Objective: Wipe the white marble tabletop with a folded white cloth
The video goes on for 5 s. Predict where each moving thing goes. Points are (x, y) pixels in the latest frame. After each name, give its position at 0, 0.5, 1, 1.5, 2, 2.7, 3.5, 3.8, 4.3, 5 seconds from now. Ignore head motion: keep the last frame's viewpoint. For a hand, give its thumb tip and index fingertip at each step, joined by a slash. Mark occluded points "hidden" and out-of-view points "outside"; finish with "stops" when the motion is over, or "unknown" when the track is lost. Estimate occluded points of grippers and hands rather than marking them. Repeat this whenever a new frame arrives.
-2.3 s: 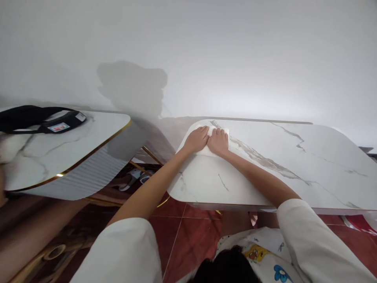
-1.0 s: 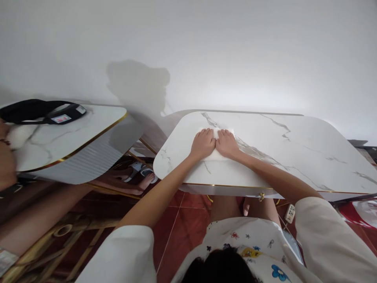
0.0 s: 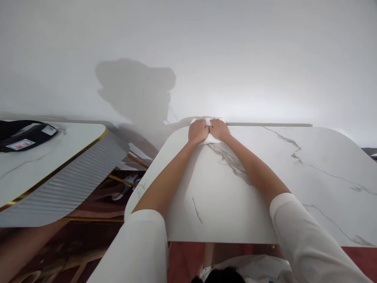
folded white cloth: (209, 130) (220, 129) (226, 140) (220, 160) (210, 194) (232, 171) (224, 134) (233, 129) (242, 131) (241, 150)
left hand: (206, 125)/(208, 125) (219, 125)/(220, 125) (222, 135)/(224, 129) (217, 154)/(219, 144) (206, 187)/(208, 169) (228, 167)/(230, 158) (222, 130)/(223, 127) (232, 124)/(232, 123) (242, 127)/(242, 126) (240, 145)/(241, 139)
right hand: (211, 125)/(210, 125) (223, 126)/(222, 125) (228, 136)/(227, 132) (220, 156)/(224, 146) (210, 190)/(215, 172) (234, 167)/(232, 158) (227, 129)/(225, 130) (237, 124)/(235, 125) (247, 128)/(244, 127) (244, 146)/(243, 142)

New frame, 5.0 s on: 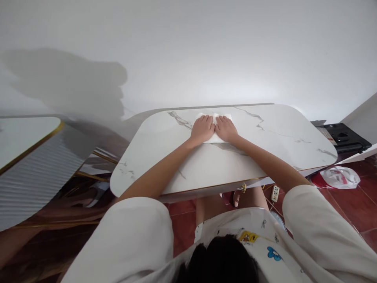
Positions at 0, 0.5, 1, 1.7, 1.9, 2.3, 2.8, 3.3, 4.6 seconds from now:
folded white cloth: (214, 128) (210, 150) (222, 163) (223, 130) (219, 123) (216, 115) (220, 111) (227, 115) (229, 163)
left hand: (212, 123)/(214, 119) (206, 147)/(206, 137) (219, 158)/(214, 147) (220, 126)/(221, 123) (217, 118)/(218, 117) (214, 110)/(214, 109) (218, 107)/(218, 106) (226, 111)/(226, 109) (227, 158)/(225, 147)
right hand: (216, 124)/(216, 121) (211, 148)/(209, 138) (224, 159)/(219, 148) (225, 125)/(221, 122) (222, 119)/(218, 118) (219, 110)/(214, 110) (223, 106)/(219, 106) (230, 111)/(227, 110) (231, 159)/(229, 147)

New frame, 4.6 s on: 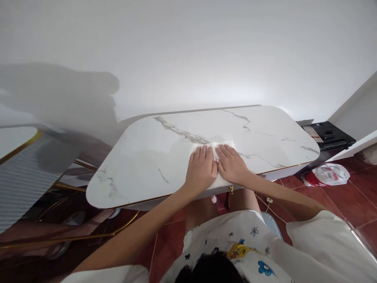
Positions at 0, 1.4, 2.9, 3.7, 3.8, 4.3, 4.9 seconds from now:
folded white cloth: (216, 164) (221, 118) (229, 123) (230, 139) (231, 143) (240, 157) (243, 133)
left hand: (213, 159)/(211, 148) (219, 114)/(218, 114) (227, 119)/(227, 118) (229, 136)/(228, 134) (230, 139)/(228, 136) (239, 152)/(235, 145) (242, 128)/(240, 127)
right hand: (217, 161)/(216, 148) (223, 115)/(219, 112) (231, 119)/(227, 115) (233, 135)/(229, 129) (233, 137)/(228, 131) (243, 151)/(236, 142) (244, 127)/(240, 123)

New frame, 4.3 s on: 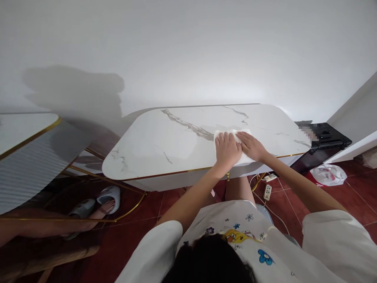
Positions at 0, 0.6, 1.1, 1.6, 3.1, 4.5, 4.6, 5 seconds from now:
folded white cloth: (236, 148) (241, 128) (234, 118) (230, 112) (242, 129) (249, 126) (247, 122) (240, 114)
left hand: (236, 142)/(232, 136) (240, 123)/(239, 122) (232, 114)/(231, 113) (229, 107)/(228, 108) (241, 124)/(239, 123) (248, 121)/(246, 120) (246, 118)/(244, 117) (240, 110)/(238, 110)
right hand: (239, 142)/(233, 135) (242, 122)/(238, 119) (235, 114)/(232, 111) (231, 107)/(228, 105) (243, 124)/(239, 120) (250, 121)/(246, 117) (248, 118)/(244, 114) (243, 111)/(238, 108)

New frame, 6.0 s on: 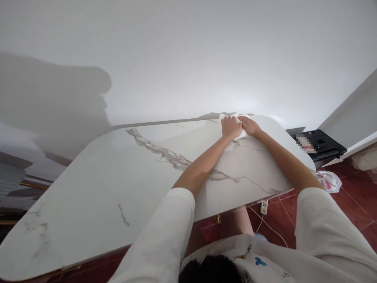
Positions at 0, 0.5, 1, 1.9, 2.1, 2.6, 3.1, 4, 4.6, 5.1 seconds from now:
folded white cloth: (237, 127) (243, 140) (248, 158) (262, 156) (256, 146) (245, 131) (240, 123) (251, 141) (258, 165) (270, 168)
left hand: (238, 122)/(236, 122) (244, 135)/(241, 133) (249, 155)/(244, 150) (265, 153)/(258, 146) (258, 143)/(253, 139) (246, 126)/(243, 126) (241, 118)/(238, 117) (254, 139)/(250, 136) (262, 160)/(256, 151) (278, 166)/(267, 154)
right hand: (239, 121)/(235, 118) (246, 134)/(241, 128) (250, 151)/(244, 143) (264, 151)/(257, 143) (258, 140)/(252, 135) (246, 124)/(242, 121) (242, 117)/(238, 115) (256, 136)/(250, 131) (263, 157)/(255, 148) (277, 162)/(267, 152)

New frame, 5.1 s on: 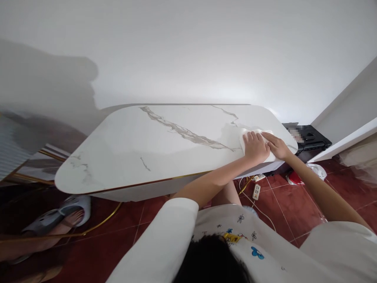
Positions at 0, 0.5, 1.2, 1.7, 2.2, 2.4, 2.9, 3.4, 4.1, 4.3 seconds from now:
folded white cloth: (260, 146) (258, 129) (242, 113) (244, 110) (251, 117) (253, 121) (257, 135) (265, 144) (256, 125) (250, 120)
left hand: (266, 143)/(258, 134) (262, 125)/(256, 123) (246, 110)/(242, 109) (247, 106)/(244, 106) (254, 113)/(250, 112) (257, 117)/(253, 115) (262, 131)/(256, 126) (270, 141)/(261, 133) (260, 121)/(255, 118) (254, 116)/(250, 114)
right hand: (266, 141)/(259, 134) (261, 124)/(257, 121) (246, 109)/(242, 107) (248, 106)/(243, 104) (254, 112)/(250, 110) (257, 115)/(252, 113) (261, 129)/(256, 124) (269, 140)/(262, 134) (260, 119)/(255, 116) (254, 114)/(250, 112)

